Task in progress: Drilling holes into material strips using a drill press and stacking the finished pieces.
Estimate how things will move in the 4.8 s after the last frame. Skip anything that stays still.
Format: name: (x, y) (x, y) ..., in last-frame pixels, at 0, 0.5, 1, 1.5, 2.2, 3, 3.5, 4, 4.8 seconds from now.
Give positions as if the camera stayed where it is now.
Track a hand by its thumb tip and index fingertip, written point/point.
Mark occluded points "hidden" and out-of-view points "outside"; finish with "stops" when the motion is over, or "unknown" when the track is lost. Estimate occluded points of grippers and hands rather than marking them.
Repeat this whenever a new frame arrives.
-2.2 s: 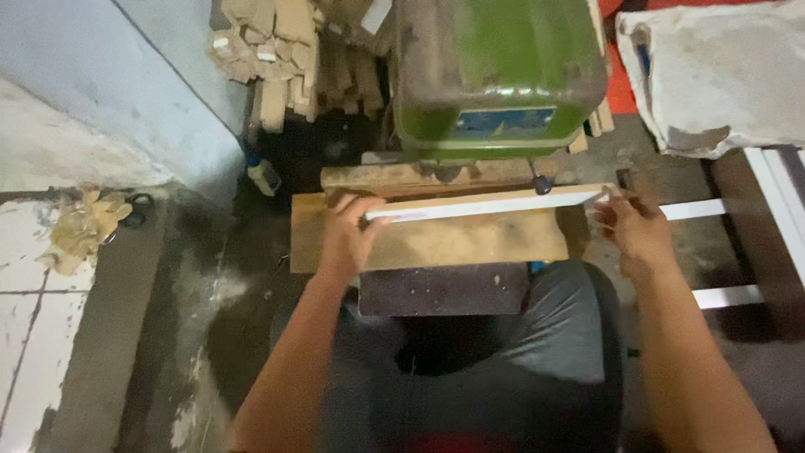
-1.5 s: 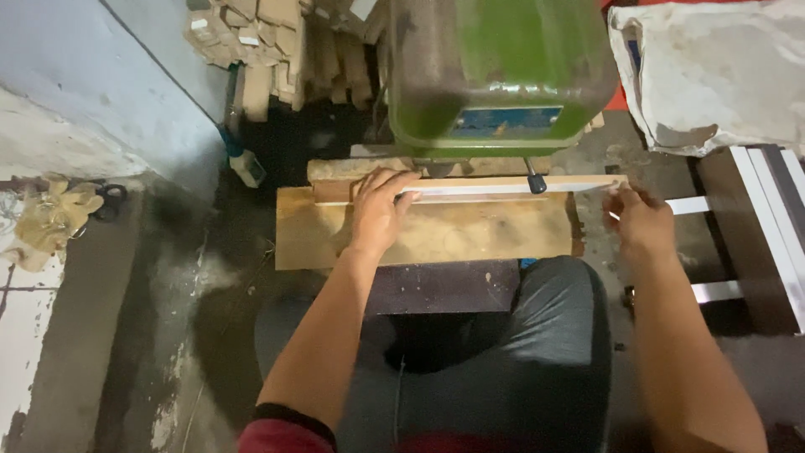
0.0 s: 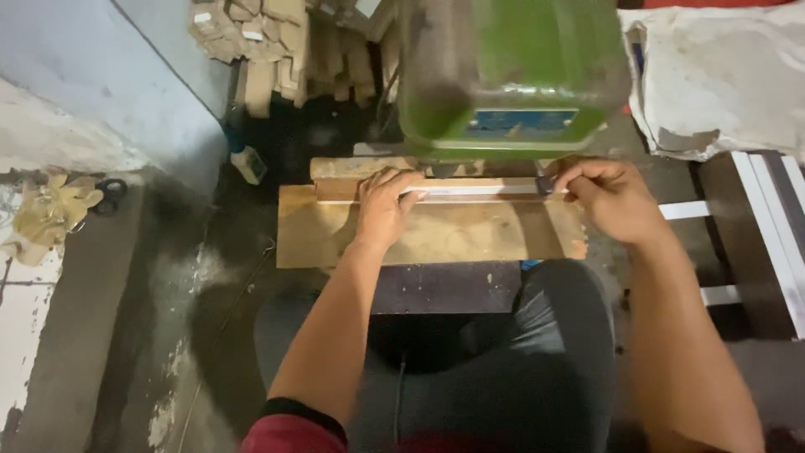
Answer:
white-faced wooden strip: (493, 190) (453, 195) (373, 190) (360, 188) (360, 187) (362, 187) (340, 198) (545, 345) outside
left hand: (421, 194)/(423, 183) (365, 193)/(362, 186) (289, 192)/(280, 168) (426, 199)/(419, 176) (421, 194)/(421, 177) (422, 193)/(421, 176) (368, 215)/(353, 188) (578, 384)/(591, 363) outside
right hand: (576, 185)/(556, 189) (567, 207)/(566, 191) (463, 197)/(469, 182) (463, 195)/(471, 178) (544, 185)/(536, 190) (550, 187)/(532, 179) (664, 350)/(646, 325) (621, 431)/(648, 392) outside

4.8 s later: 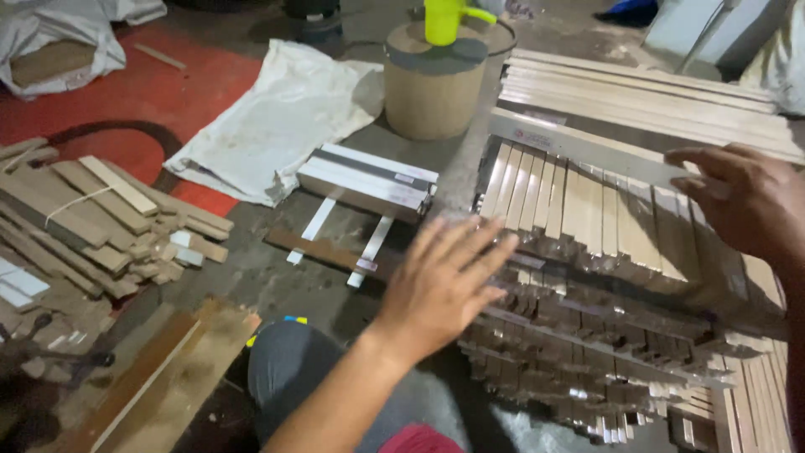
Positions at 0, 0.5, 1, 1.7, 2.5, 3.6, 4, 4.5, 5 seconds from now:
white-faced wooden strip: (635, 160) (646, 147) (625, 140) hidden hidden hidden hidden hidden hidden
brown wood-grain strip with sticker: (330, 253) (330, 253) (330, 253) (330, 253) (316, 229) (171, 366) (113, 413) (109, 423) (106, 422)
left hand: (505, 294)/(515, 238) (515, 292)/(524, 236) (515, 289)/(525, 235) (350, 301)/(341, 283) (329, 292)/(323, 278) outside outside outside outside
right hand: (676, 178)/(670, 160) (666, 142)/(684, 148) (628, 150)/(669, 132) (372, 283)/(379, 277) (352, 268)/(364, 256) (200, 304)/(243, 267) (196, 312)/(207, 305) stops

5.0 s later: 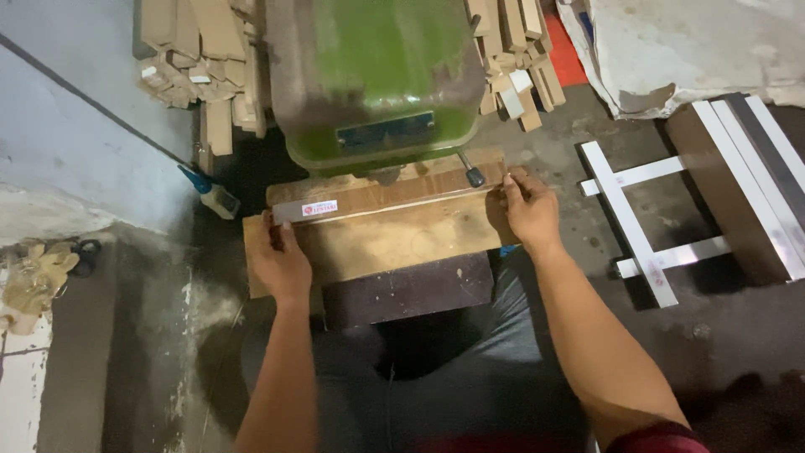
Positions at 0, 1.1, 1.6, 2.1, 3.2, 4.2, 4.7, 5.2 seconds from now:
brown wood-grain strip with sticker: (390, 196) (389, 199) (394, 197) (392, 197) (391, 198) (430, 191) (445, 185) (438, 186)
drill press feed handle with black knobs: (473, 175) (473, 171) (479, 155) (479, 155) (487, 147) (489, 169) stops
left hand: (286, 227)/(268, 217) (375, 214)/(373, 198) (374, 213)/(368, 193) (373, 212)/(366, 193) (370, 213)/(370, 198) (313, 220)/(313, 220) (329, 210)/(333, 209) (352, 209)/(338, 191)
right hand: (509, 180)/(509, 179) (451, 103)/(441, 88) (482, 185)/(490, 149) (481, 185)/(488, 150) (451, 79)/(465, 77) (551, 173)/(543, 170) (558, 165)/(556, 168) (534, 155)/(533, 161)

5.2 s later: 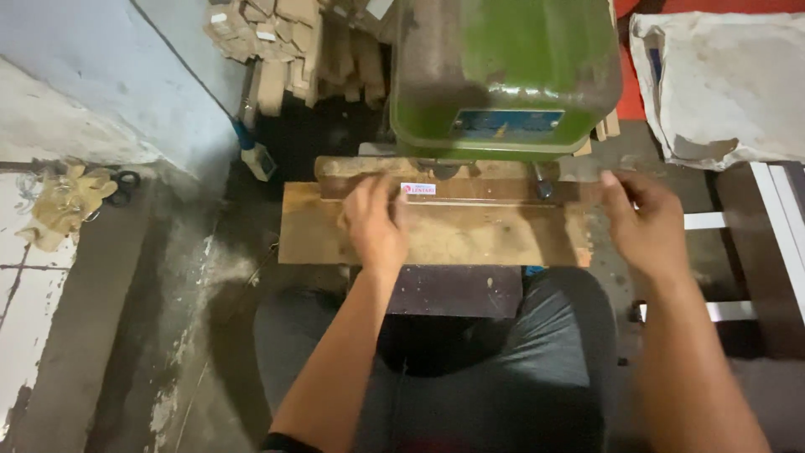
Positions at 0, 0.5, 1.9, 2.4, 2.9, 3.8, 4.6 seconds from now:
brown wood-grain strip with sticker: (491, 190) (483, 191) (493, 190) (489, 190) (487, 191) (538, 194) (540, 190)
drill press feed handle with black knobs: (545, 186) (561, 177) (569, 164) (515, 172) (547, 158) (533, 185) (533, 185)
left hand: (402, 195)/(391, 174) (419, 209)/(420, 190) (421, 215)/(426, 191) (422, 214)/(426, 190) (423, 211)/(426, 190) (419, 196)/(419, 195) (420, 192)/(418, 191)
right hand: (605, 179)/(598, 185) (511, 156)/(519, 151) (569, 187)/(574, 161) (620, 119)/(612, 98) (543, 156)/(544, 168) (656, 204)/(652, 202) (638, 187)/(640, 177)

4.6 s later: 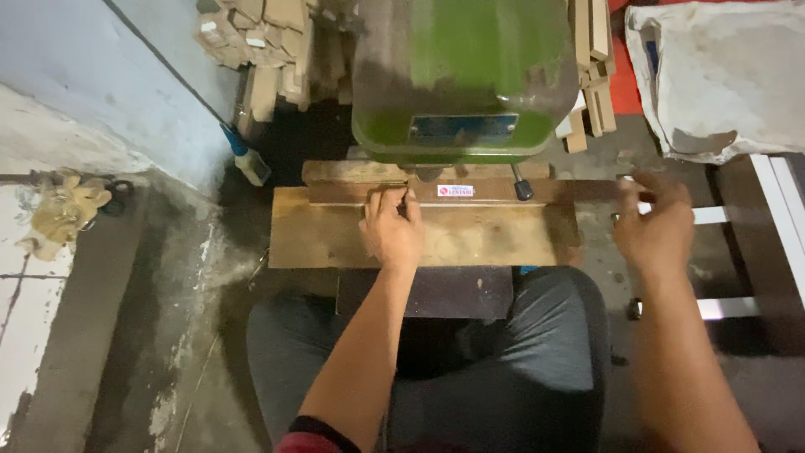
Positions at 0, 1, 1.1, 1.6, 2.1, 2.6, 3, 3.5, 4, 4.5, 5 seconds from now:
brown wood-grain strip with sticker: (528, 191) (520, 194) (522, 190) (522, 201) (521, 200) (526, 198) (525, 199) (529, 199) (398, 204) (374, 195) (377, 190)
drill press feed handle with black knobs: (522, 187) (516, 194) (494, 185) (547, 168) (548, 168) (495, 187) (529, 182) (522, 187) stops
left hand: (408, 196)/(406, 195) (409, 199)/(403, 200) (406, 197)/(404, 199) (407, 200)/(404, 201) (409, 194)/(406, 198) (407, 198)/(408, 206) (407, 197)/(404, 205) (410, 199)/(405, 203) (272, 213)/(268, 213) (246, 204)/(244, 206) (289, 185)/(276, 177)
right hand: (628, 186)/(631, 176) (560, 57)/(557, 39) (558, 85)/(559, 59) (547, 193)/(553, 166) (548, 188)/(555, 166) (570, 100)/(567, 73) (525, 140)/(522, 135) (651, 213)/(652, 209) (516, 211)/(518, 205) (489, 200)/(493, 197) (505, 192)/(508, 188)

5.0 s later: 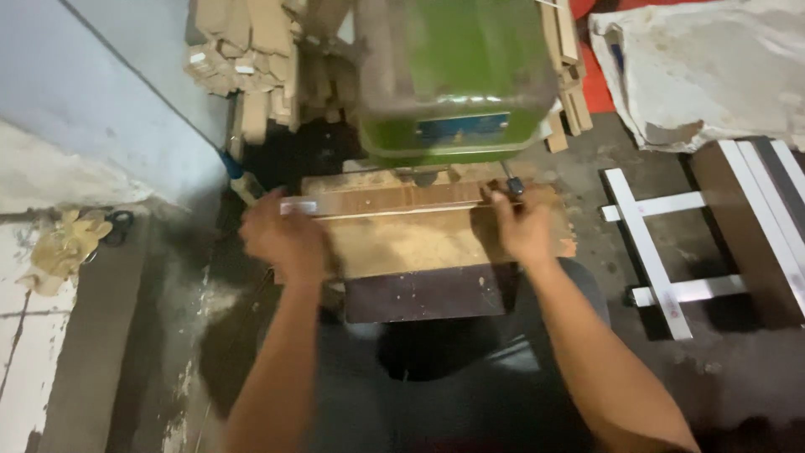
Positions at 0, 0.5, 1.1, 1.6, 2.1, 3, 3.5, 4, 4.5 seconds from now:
brown wood-grain strip with sticker: (374, 200) (373, 203) (373, 203) (372, 205) (370, 205) (373, 208) (371, 204) (329, 209) (323, 207)
drill press feed handle with black knobs: (513, 184) (506, 182) (511, 186) (530, 165) (528, 165) (527, 171) (514, 184) stops
left hand: (289, 202)/(277, 194) (397, 215)/(399, 202) (395, 214)/(397, 199) (398, 214)/(392, 196) (398, 212)/(391, 196) (387, 217)/(391, 202) (288, 210)/(258, 195) (223, 227)/(206, 225) (218, 228)/(189, 223)
right hand: (494, 193)/(497, 189) (501, 180)/(501, 182) (531, 54)/(532, 28) (531, 190)/(536, 162) (529, 191)/(533, 160) (554, 55)/(552, 52) (508, 211)/(505, 202) (441, 209)/(443, 206) (441, 205)/(443, 200)

